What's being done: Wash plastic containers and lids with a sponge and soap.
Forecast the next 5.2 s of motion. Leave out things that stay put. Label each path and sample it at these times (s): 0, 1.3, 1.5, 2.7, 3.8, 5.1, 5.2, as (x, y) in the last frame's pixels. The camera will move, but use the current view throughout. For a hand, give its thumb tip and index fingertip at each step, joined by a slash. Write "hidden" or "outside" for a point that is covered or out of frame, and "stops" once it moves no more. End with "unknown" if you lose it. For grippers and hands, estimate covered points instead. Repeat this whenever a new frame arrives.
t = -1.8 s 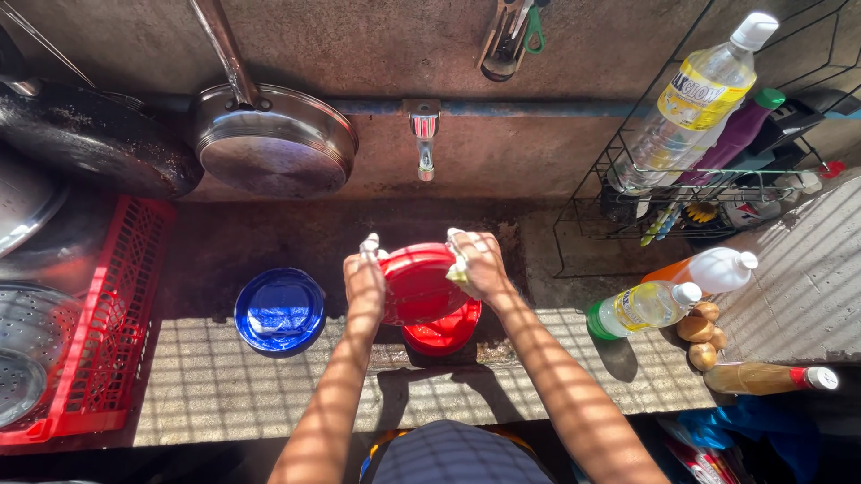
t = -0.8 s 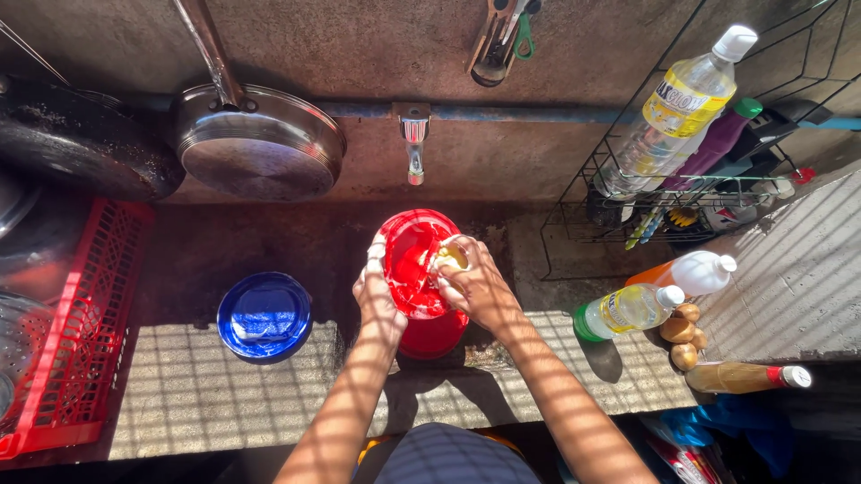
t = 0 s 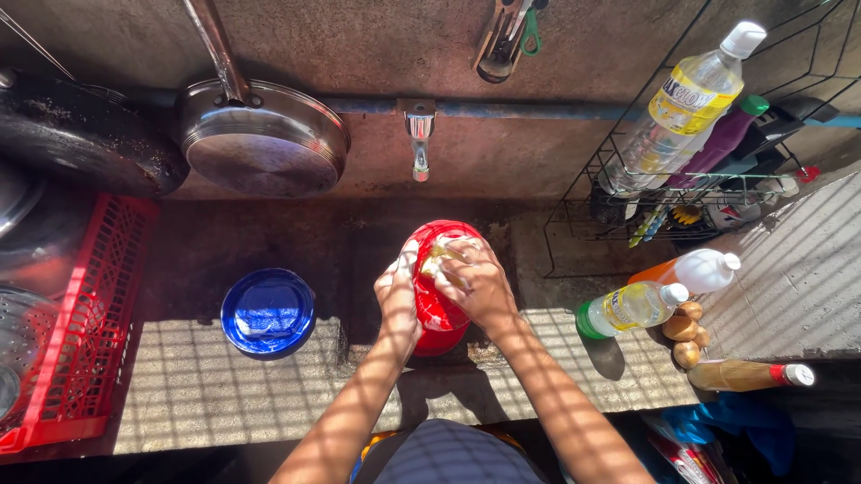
red plastic lid: (439, 273) (413, 304) (405, 305) (312, 345) (261, 302) stops
red plastic lid: (436, 340) (436, 340) (436, 340) (436, 340) (436, 340) (446, 286) (450, 273)
soapy yellow sponge: (437, 258) (425, 302) (429, 316) (288, 343) (494, 318) (472, 297) (488, 286)
left hand: (404, 258)/(418, 250) (421, 291)/(413, 300) (383, 282)/(387, 299) (293, 349)/(303, 318) (391, 320)/(377, 314) (411, 242)/(400, 233) (421, 237)/(413, 235)
right hand: (434, 284)/(437, 264) (425, 285)/(421, 290) (424, 285)/(421, 296) (309, 369)/(289, 357) (512, 309)/(505, 298) (477, 274)/(471, 282) (496, 261)/(487, 275)

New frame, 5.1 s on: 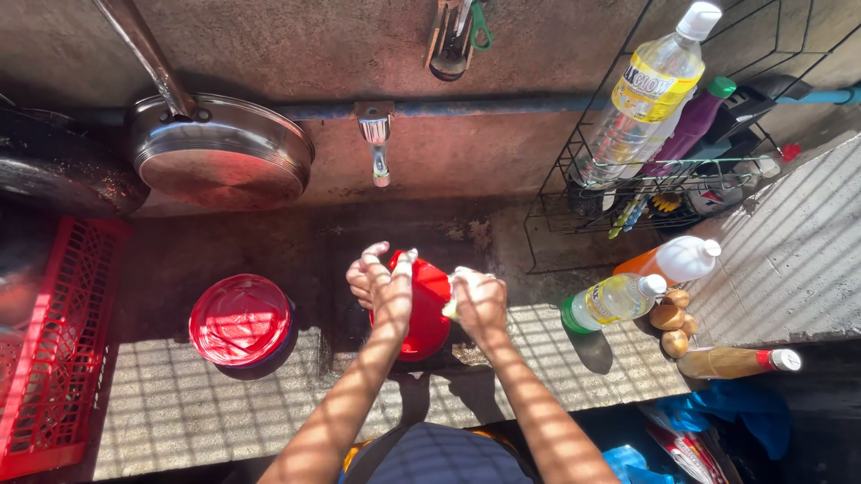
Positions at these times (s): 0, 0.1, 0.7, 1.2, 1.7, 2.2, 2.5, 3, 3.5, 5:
red plastic lid: (418, 296) (424, 281) (434, 285) (427, 266) (422, 269) (417, 294) (422, 296) (408, 274) (407, 293) (433, 292)
soapy yellow sponge: (452, 302) (469, 289) (449, 286) (467, 307) (448, 308) (435, 245) (448, 244) (412, 311) (429, 278) hidden
left hand: (385, 251)/(373, 243) (392, 246)/(386, 244) (421, 258)/(418, 270) (351, 249)/(374, 243) (365, 276)/(379, 288) (390, 255)/(390, 258) (401, 257)/(410, 261) (369, 257)/(370, 252) (367, 252)/(382, 264) (412, 263)/(383, 258)
right hand: (456, 279)/(452, 287) (475, 264)/(467, 278) (460, 255)/(455, 273) (484, 273)/(476, 281) (480, 280)/(468, 289) (435, 251)/(440, 230) (449, 245)/(454, 230) (422, 342)/(412, 322) (437, 295)/(436, 278) (470, 291)/(447, 276)

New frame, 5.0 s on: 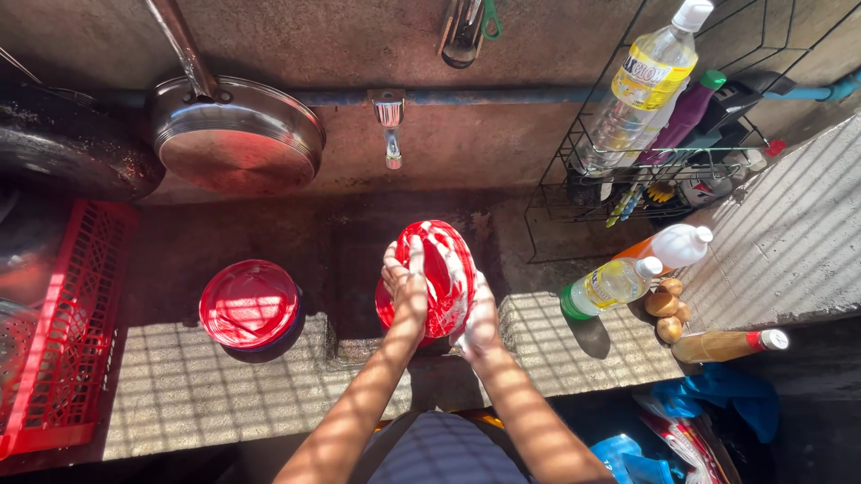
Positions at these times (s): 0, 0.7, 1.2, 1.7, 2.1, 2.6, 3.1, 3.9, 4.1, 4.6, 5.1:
red plastic lid: (437, 277) (396, 277) (416, 273) (407, 286) (400, 274) (403, 296) (381, 262) (400, 317) (385, 293) (348, 260) (362, 280)
soapy yellow sponge: hidden (402, 249) (407, 259) (413, 267) (413, 296) (396, 267) (412, 310) (400, 283) (415, 282) (388, 304) (414, 281)
left hand: (416, 251)/(387, 247) (386, 301)/(389, 288) (419, 331)/(416, 257) (396, 306)/(408, 295) (364, 277)/(394, 262) (375, 290)/(393, 279) (398, 314)/(371, 259) (389, 304)/(403, 300) (370, 306)/(381, 303) (366, 273)/(370, 270) (312, 273)/(305, 261)
right hand: (473, 276)/(451, 262) (402, 277)/(390, 249) (424, 273)/(412, 275) (419, 263)/(410, 251) (432, 340)/(419, 330) (401, 289)/(387, 271) (412, 290)/(400, 289) (410, 300)/(402, 288) (416, 284)/(414, 278) (390, 295)/(389, 293) (413, 254)/(405, 263)

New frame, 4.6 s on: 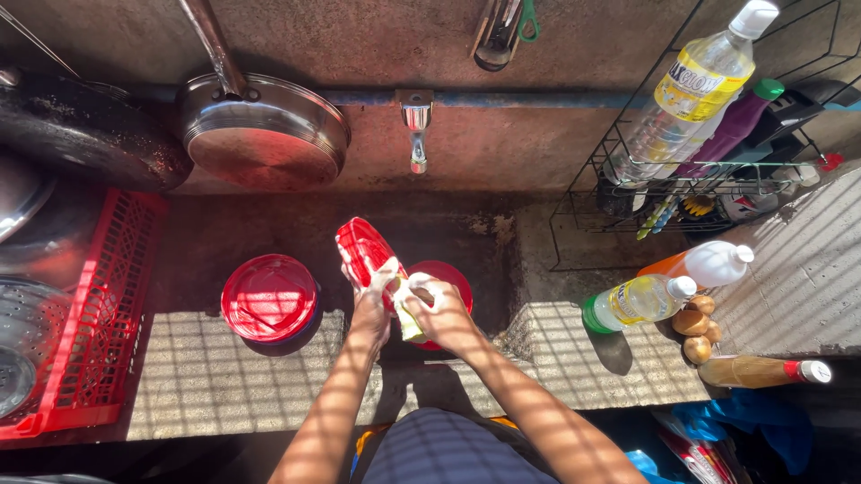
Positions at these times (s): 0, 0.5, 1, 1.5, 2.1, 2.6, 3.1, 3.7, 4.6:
red plastic lid: (367, 258) (380, 280) (390, 289) (396, 254) (349, 274) (244, 278) (259, 292) stops
red plastic lid: (444, 285) (444, 285) (444, 285) (444, 285) (444, 285) (444, 285) (444, 285) (413, 276) (548, 212)
soapy yellow sponge: (405, 307) (433, 285) (407, 298) (442, 295) (393, 326) (435, 301) (495, 303) (475, 333) (451, 258)
left hand: (385, 272)/(389, 268) (331, 270)/(325, 256) (388, 263)/(387, 283) (318, 265)/(339, 258) (292, 295)/(310, 280) (285, 304)/(269, 296) (336, 329)/(317, 310) (409, 292)/(406, 292) (442, 243)/(444, 238)
right hand: (408, 298)/(407, 295) (434, 257)/(425, 266) (409, 271)/(410, 284) (478, 263)/(456, 274) (408, 294)/(403, 306) (435, 294)/(425, 290) (482, 304)/(501, 293) (475, 310)/(473, 307) (450, 267)/(451, 256)

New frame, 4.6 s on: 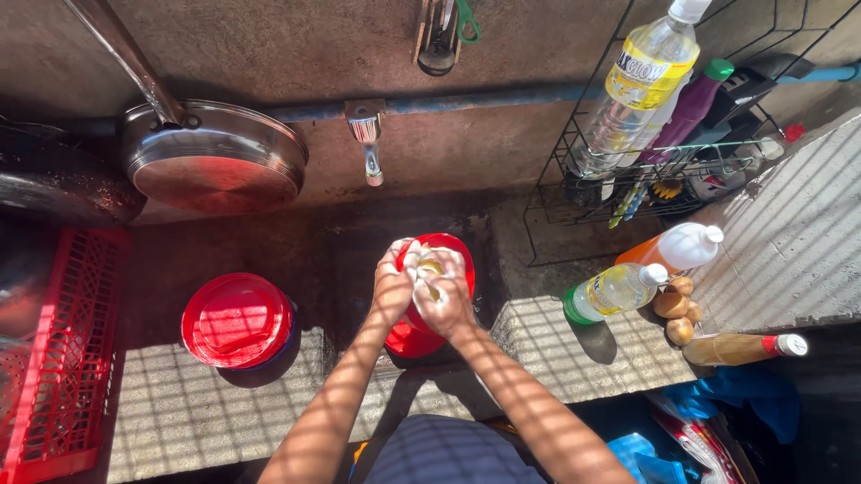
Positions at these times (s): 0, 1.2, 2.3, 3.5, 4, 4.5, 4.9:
red plastic lid: (441, 263) (375, 274) (299, 297) (311, 330) (354, 317) (376, 289) (361, 264)
soapy yellow sponge: (426, 265) (429, 283) (480, 287) (446, 249) (429, 299) (450, 280) (441, 293)
left hand: (417, 250)/(419, 245) (360, 259)/(365, 259) (359, 256)/(382, 246) (404, 250)/(414, 289) (389, 245)/(402, 272) (363, 263)/(380, 254) (364, 265)/(384, 264)
right hand: (427, 274)/(427, 262) (421, 271)/(429, 273) (493, 252)/(482, 245) (450, 252)/(469, 230) (427, 304)/(426, 280) (443, 309)/(441, 298) (440, 292)/(442, 276)

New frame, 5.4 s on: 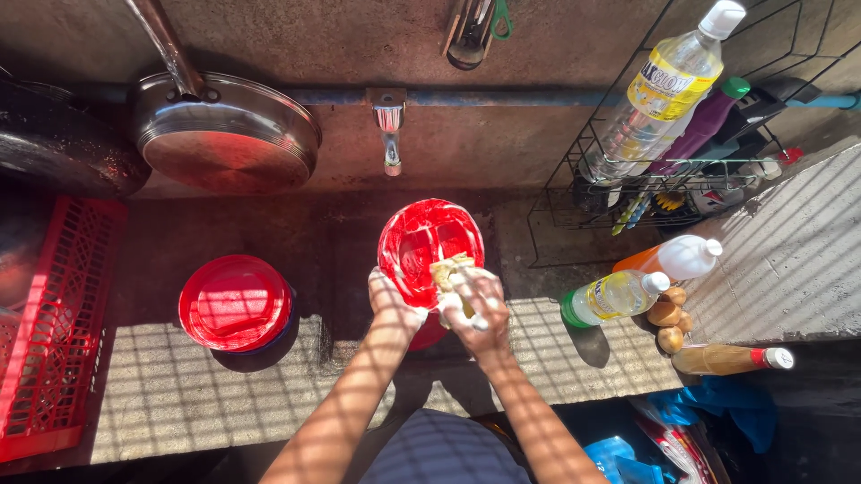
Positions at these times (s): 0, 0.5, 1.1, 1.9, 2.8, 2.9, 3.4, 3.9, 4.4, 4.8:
red plastic lid: (429, 251) (430, 300) (431, 269) (440, 280) (427, 278) (430, 279) (411, 282) (404, 316) (343, 326) (231, 299)
soapy yellow sponge: (451, 274) (469, 280) (468, 315) (466, 253) (448, 261) (446, 262) (436, 266) (409, 325) (340, 287) (417, 282)
left hand: (383, 264)/(396, 277) (404, 265)/(406, 292) (355, 252)/(382, 250) (424, 283)/(423, 246) (427, 337)/(421, 267) (426, 344)/(436, 285) (412, 314)/(402, 249) (372, 291)/(366, 295) (307, 296)/(324, 287) (173, 316)/(181, 311)
right hand: (451, 297)/(461, 277) (486, 250)/(463, 273) (498, 267)/(482, 264) (470, 263)/(473, 251) (434, 265)/(423, 267) (434, 269)/(417, 272) (432, 271)/(426, 257) (438, 370)/(408, 361) (349, 298)/(338, 286) (436, 251)/(408, 259)

